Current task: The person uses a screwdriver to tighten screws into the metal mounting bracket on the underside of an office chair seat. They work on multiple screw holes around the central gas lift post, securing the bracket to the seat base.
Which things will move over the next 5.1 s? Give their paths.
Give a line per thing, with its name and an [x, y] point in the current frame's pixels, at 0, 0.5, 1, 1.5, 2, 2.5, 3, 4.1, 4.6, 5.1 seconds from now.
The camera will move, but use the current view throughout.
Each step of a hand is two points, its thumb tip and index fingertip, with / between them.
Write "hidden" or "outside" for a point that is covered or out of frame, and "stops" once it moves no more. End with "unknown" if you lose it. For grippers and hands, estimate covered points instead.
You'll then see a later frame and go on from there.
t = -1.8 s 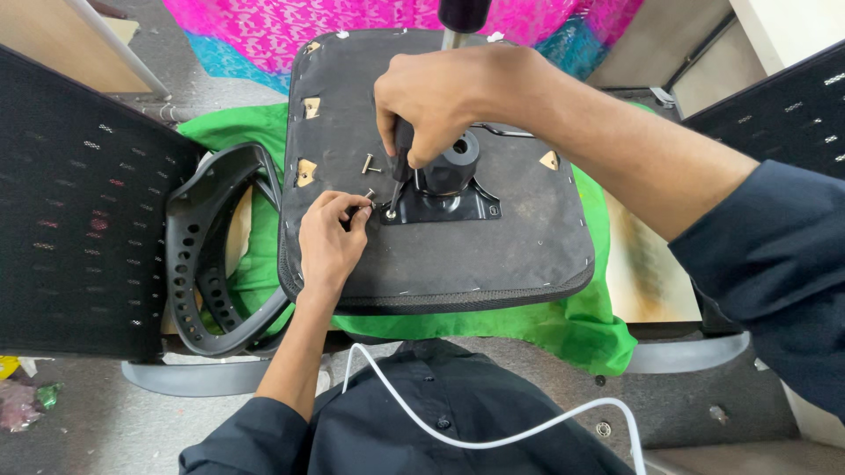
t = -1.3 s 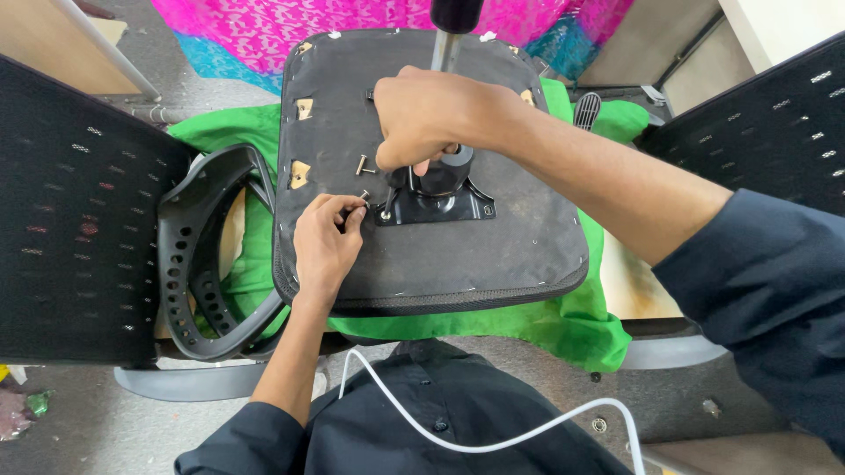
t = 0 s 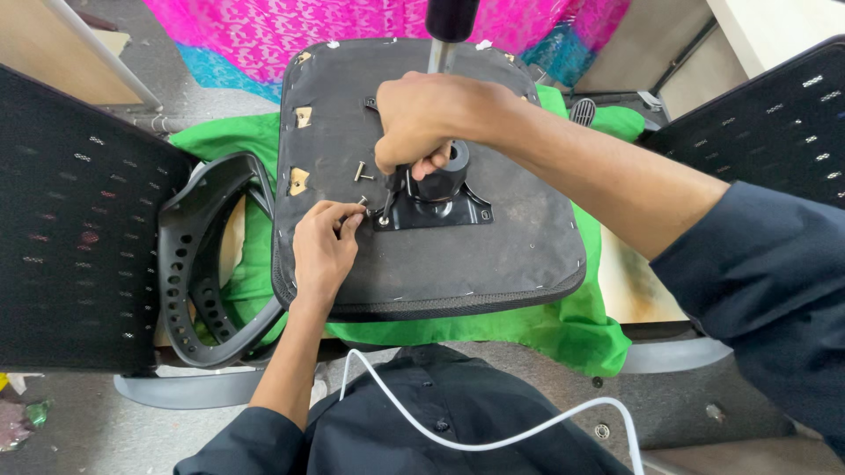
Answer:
black-handled screwdriver: [395, 179] [435, 193] [491, 219] [533, 199] [529, 198] [537, 186] [513, 184] [512, 187] [503, 187] [505, 185]
silver screw: [359, 170] [359, 170] [361, 165] [454, 209] [493, 220] [509, 209] [505, 205] stops
left hand: [358, 218]/[360, 207] [354, 184]/[346, 175] [351, 170]/[350, 169] [434, 207]/[444, 220] [479, 216]/[478, 223] [468, 216]/[469, 219] stops
right hand: [399, 165]/[430, 170] [461, 187]/[460, 184] [508, 253]/[506, 224] [502, 230]/[512, 216] [496, 219]/[502, 215] [503, 210]/[518, 197] [497, 209]/[502, 196] [493, 216]/[502, 202] [493, 216]/[498, 197] [482, 215]/[500, 191]

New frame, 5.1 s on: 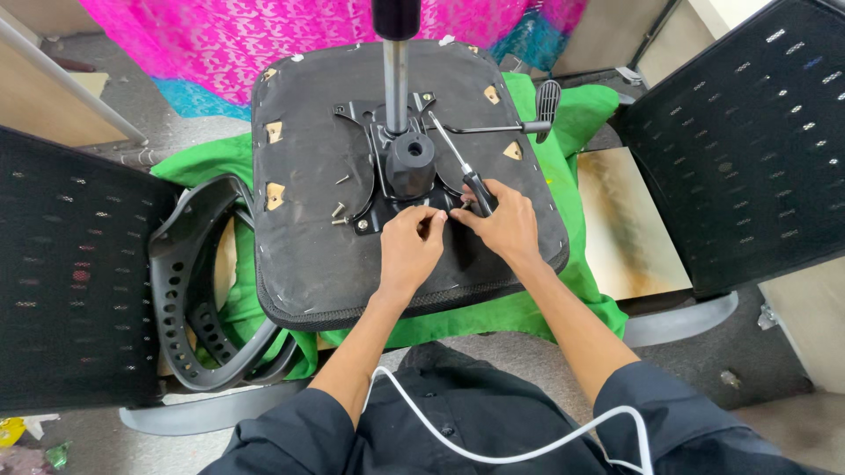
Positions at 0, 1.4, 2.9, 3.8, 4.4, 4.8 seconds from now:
black-handled screwdriver: [471, 178] [498, 171] [513, 151] [500, 154] [503, 150] [498, 146]
right hand: [453, 210]/[468, 185] [496, 210]/[505, 169] [524, 120]/[535, 117] [494, 150]/[511, 112] [483, 159]/[496, 126] [470, 154]/[490, 150]

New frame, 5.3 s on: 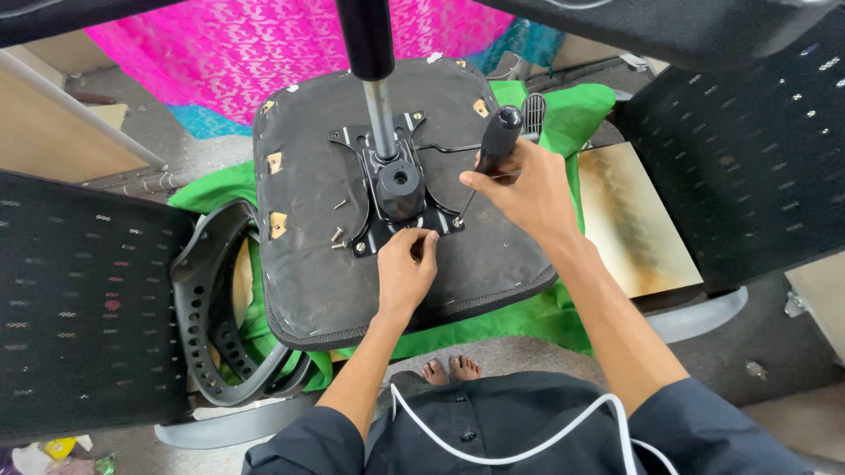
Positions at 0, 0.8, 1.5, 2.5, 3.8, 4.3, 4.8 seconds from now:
left hand: [434, 233]/[430, 237] [431, 233]/[427, 234] [431, 233]/[428, 235] [432, 233]/[429, 235] [431, 231]/[428, 233] [474, 218]/[463, 195] [479, 198]/[473, 189]
right hand: [466, 180]/[485, 163] [456, 184]/[481, 172] [460, 184]/[482, 165] [481, 182]/[485, 162] [479, 192]/[490, 175] [463, 177]/[495, 154] [477, 185]/[480, 152]

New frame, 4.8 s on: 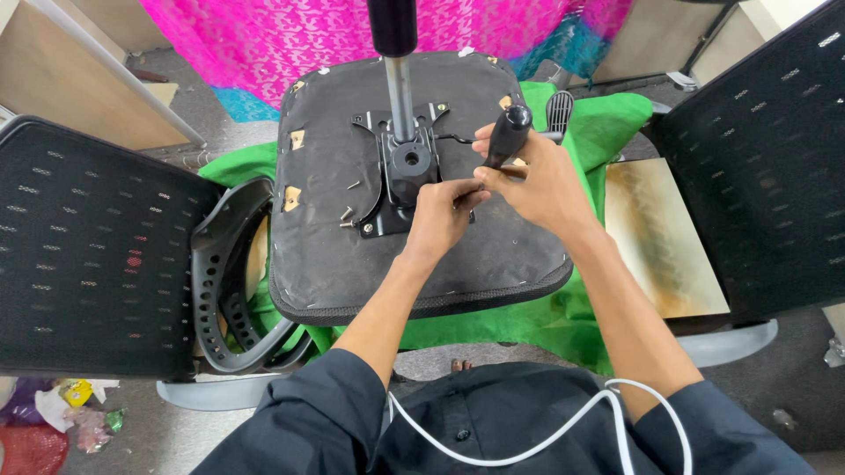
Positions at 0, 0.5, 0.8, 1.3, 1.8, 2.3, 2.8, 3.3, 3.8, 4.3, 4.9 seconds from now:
black-handled screwdriver: [495, 158] [487, 160] [471, 154] [484, 157] [487, 154] [491, 156] [487, 156] [490, 156] [488, 154] [492, 154] [478, 151]
left hand: [487, 192]/[481, 182] [479, 203]/[468, 193] [473, 194]/[468, 183] stops
right hand: [480, 174]/[486, 141] [457, 172]/[493, 157] [460, 169]/[477, 143] [461, 174]/[495, 152] [471, 168]/[477, 134] [462, 172]/[497, 125] [472, 175]/[494, 152] [471, 172]/[478, 139] [462, 170]/[497, 154] [468, 168]/[489, 151] [470, 165]/[486, 149]

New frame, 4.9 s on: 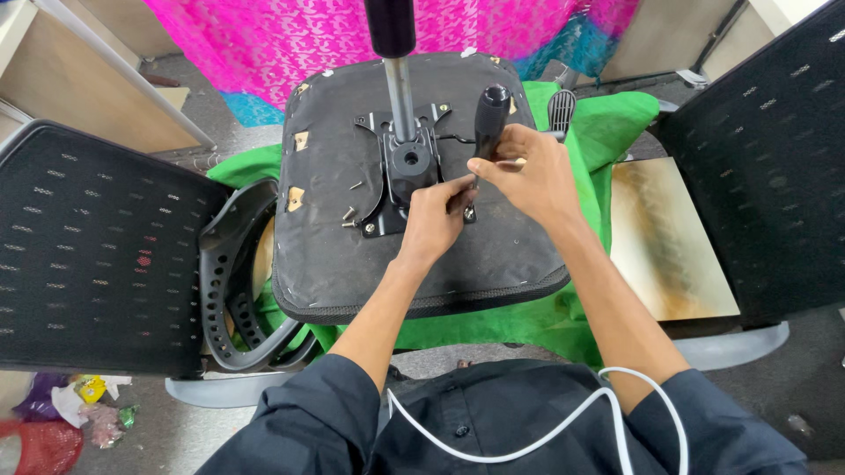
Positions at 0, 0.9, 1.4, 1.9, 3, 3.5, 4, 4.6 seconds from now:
right hand: [475, 165]/[491, 149] [470, 174]/[493, 155] [473, 177]/[493, 158] [473, 176]/[485, 150] [476, 178]/[478, 139] [475, 182]/[483, 148] [474, 183]/[481, 152] [477, 176]/[479, 140]

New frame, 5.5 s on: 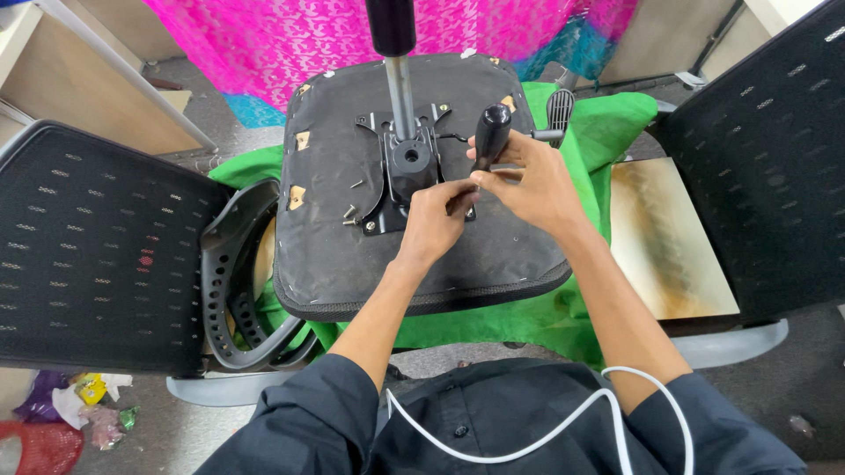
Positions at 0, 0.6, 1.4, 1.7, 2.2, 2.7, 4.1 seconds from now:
right hand: [475, 177]/[474, 140] [474, 176]/[481, 148] [477, 176]/[483, 144] [473, 181]/[478, 146] [475, 176]/[480, 151] [472, 180]/[481, 159] [468, 178]/[472, 143]

